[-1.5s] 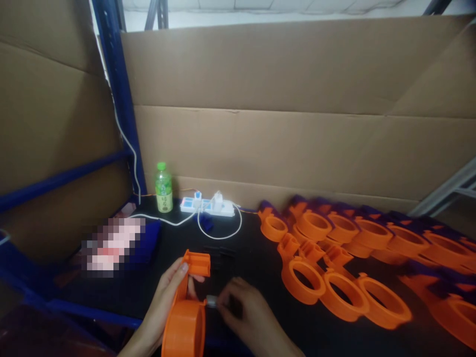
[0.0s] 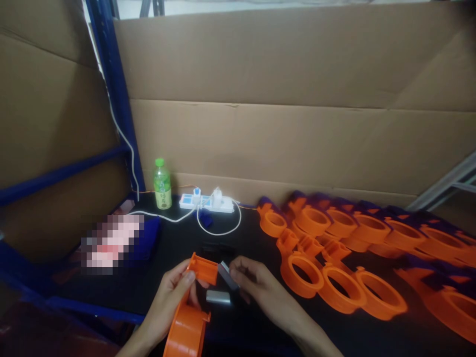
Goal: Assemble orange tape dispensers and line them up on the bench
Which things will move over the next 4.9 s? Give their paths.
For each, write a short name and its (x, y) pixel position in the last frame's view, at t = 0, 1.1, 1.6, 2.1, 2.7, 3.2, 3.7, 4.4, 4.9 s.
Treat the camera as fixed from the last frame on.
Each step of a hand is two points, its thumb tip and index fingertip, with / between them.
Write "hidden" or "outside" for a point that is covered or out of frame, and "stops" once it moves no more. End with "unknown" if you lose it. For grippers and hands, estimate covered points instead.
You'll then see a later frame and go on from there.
orange tape dispenser body: (189, 315) (200, 325) (194, 322) (188, 314) (195, 311) (202, 314) (200, 313) (181, 311) (189, 309)
silver metal blade: (228, 276) (213, 271) (208, 265) (203, 257) (198, 251) (196, 253) (195, 253) (190, 253) (182, 251)
black plastic insert: hidden hidden hidden hidden (224, 241) (207, 255) (196, 260) (191, 260) (183, 258)
small blue plastic clip: hidden hidden hidden hidden hidden hidden hidden (207, 217) (201, 246)
left hand: (197, 268)/(209, 275) (209, 285)/(217, 279) (204, 276)/(214, 276) (196, 264)/(206, 270) (193, 260)/(201, 263) (198, 265)/(202, 256) (198, 265)/(202, 254) (185, 257)/(193, 259) (178, 253)/(185, 259)
right hand: (230, 267)/(234, 281) (221, 268)/(219, 273) (215, 259)/(216, 269) (239, 249)/(231, 241) (233, 245)/(225, 238) (218, 258)/(212, 251) (208, 263)/(197, 254) (210, 223)/(211, 220) (207, 247)/(203, 244)

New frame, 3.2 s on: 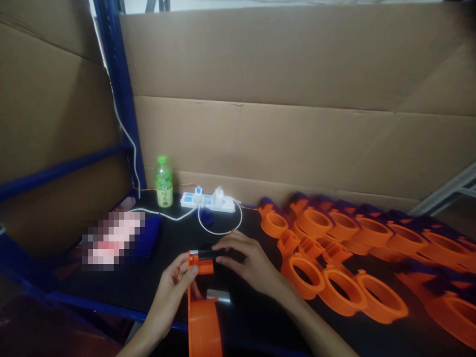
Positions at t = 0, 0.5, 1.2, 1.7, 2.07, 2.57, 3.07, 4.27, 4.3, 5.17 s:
orange tape dispenser body: (202, 313) (200, 312) (181, 310) (190, 308) (191, 311) (186, 316) hidden (190, 295) (192, 295) (195, 294)
silver metal blade: (197, 252) (196, 252) (191, 252) (183, 250) (183, 250) (185, 251) hidden hidden hidden hidden
black plastic insert: (207, 254) (197, 259) (192, 259) (183, 257) (181, 258) hidden hidden hidden hidden hidden
small blue plastic clip: hidden hidden (207, 217) (202, 245) (190, 258) (189, 259) (187, 255) (169, 254) (169, 254) (165, 254)
blue plastic cover plate: hidden hidden hidden hidden hidden hidden hidden (166, 219) (170, 217) (193, 256)
left hand: (199, 264)/(203, 255) (199, 264)/(202, 253) (186, 256)/(193, 258) (179, 251)/(185, 257) (179, 251)/(183, 249) (184, 254)/(186, 257) unknown
right hand: (219, 258)/(213, 250) (209, 262)/(198, 253) (211, 223)/(211, 220) (208, 246)/(204, 243) (200, 264)/(194, 259) (199, 270)/(195, 265) (198, 263)/(192, 259) (173, 213)/(177, 221) (177, 212)/(180, 219) (191, 264)/(193, 253)

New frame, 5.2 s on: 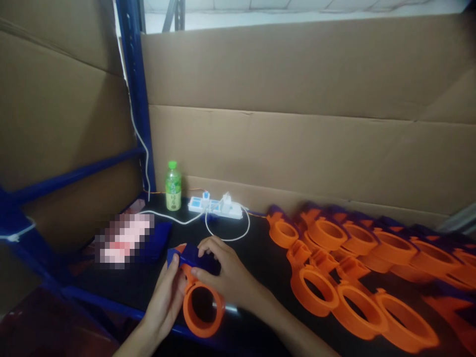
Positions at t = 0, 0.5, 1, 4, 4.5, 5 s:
orange tape dispenser body: (201, 299) (204, 301) (204, 302) hidden (460, 332) (460, 332)
orange tape dispenser body: (402, 319) (402, 319) (402, 319) (402, 319) (319, 312) (246, 305)
left hand: (178, 254)/(184, 244) (178, 256)/(181, 243) (183, 259)/(182, 243) (191, 263)/(203, 259) (192, 262)/(204, 260) (211, 283)/(219, 257)

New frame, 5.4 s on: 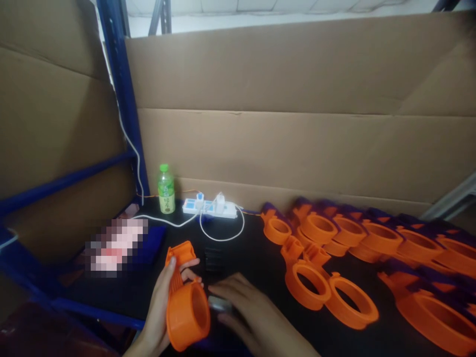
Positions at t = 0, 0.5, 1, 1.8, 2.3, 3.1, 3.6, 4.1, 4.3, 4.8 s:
orange tape dispenser body: (186, 302) (187, 312) (184, 317) (190, 329) (191, 329) (194, 329) stops
silver metal blade: hidden hidden (221, 286) (228, 291) (228, 286) (228, 279) (228, 278) (226, 276) stops
left hand: (178, 259)/(195, 257) (191, 262)/(198, 270) (191, 266)/(203, 268) (202, 280)/(210, 275) (205, 282)/(210, 269) (206, 283)/(208, 269) (210, 286)/(214, 276) (211, 282)/(214, 278) (213, 282)/(215, 280) (213, 281)/(215, 283)
right hand: (221, 319)/(206, 294) (229, 305)/(225, 310) (226, 290)/(229, 295) (231, 285)/(235, 297) (231, 282)/(237, 297) (231, 279)/(238, 292) (232, 278)/(238, 289) (228, 276)/(234, 287) stops

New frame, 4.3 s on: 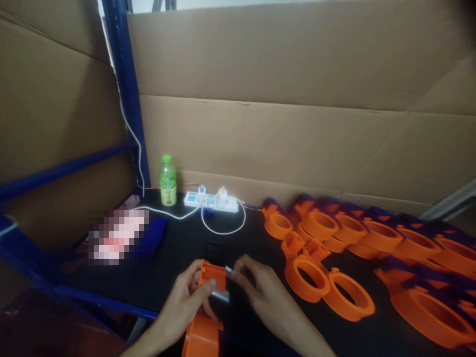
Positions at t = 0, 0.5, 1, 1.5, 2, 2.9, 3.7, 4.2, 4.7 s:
orange tape dispenser body: (202, 321) (202, 319) (202, 319) (203, 322) (205, 324) (210, 318) (191, 308) (192, 309) (203, 306)
silver metal blade: (229, 270) (226, 268) (226, 268) (223, 269) (217, 266) (206, 261) (193, 249) (193, 249) (191, 246)
left hand: (217, 274)/(218, 272) (216, 273)/(217, 275) (216, 272)/(216, 277) (218, 276)/(218, 277) (217, 274)/(216, 276) (214, 271)/(214, 273) (194, 255)/(202, 256) (194, 256)/(201, 256) (198, 257)/(200, 248)
right hand: (231, 268)/(237, 278) (231, 265)/(237, 277) (229, 266)/(234, 278) (228, 267)/(232, 277) (221, 263)/(223, 269) (209, 259)/(211, 263) (217, 236)/(212, 235) (223, 242)/(221, 239) (217, 245)/(214, 237)

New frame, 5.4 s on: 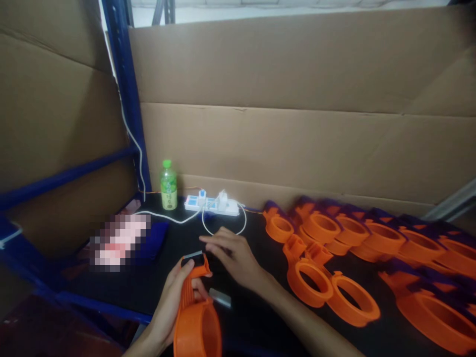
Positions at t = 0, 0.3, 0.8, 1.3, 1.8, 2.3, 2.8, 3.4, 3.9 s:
silver metal blade: (193, 255) (190, 257) (190, 254) (185, 251) (183, 253) (183, 254) stops
black plastic insert: (196, 261) (194, 263) (192, 260) (186, 256) (184, 258) (184, 259) (185, 261) stops
small blue plastic clip: hidden hidden (219, 221) (200, 253) (195, 258) (195, 257) (196, 260) stops
left hand: (195, 259)/(201, 261) (192, 258)/(202, 269) (188, 256)/(200, 267) (189, 258)/(192, 256) (189, 258)/(189, 255) (190, 258)/(190, 254) (191, 259)/(191, 261) (194, 266)/(192, 266) (194, 265)/(192, 266)
right hand: (209, 242)/(200, 236) (209, 217)/(209, 212) (217, 219)/(216, 220) (206, 255)/(200, 248) (203, 268)/(196, 253) (203, 264)/(197, 254) (204, 267)/(196, 257) stops

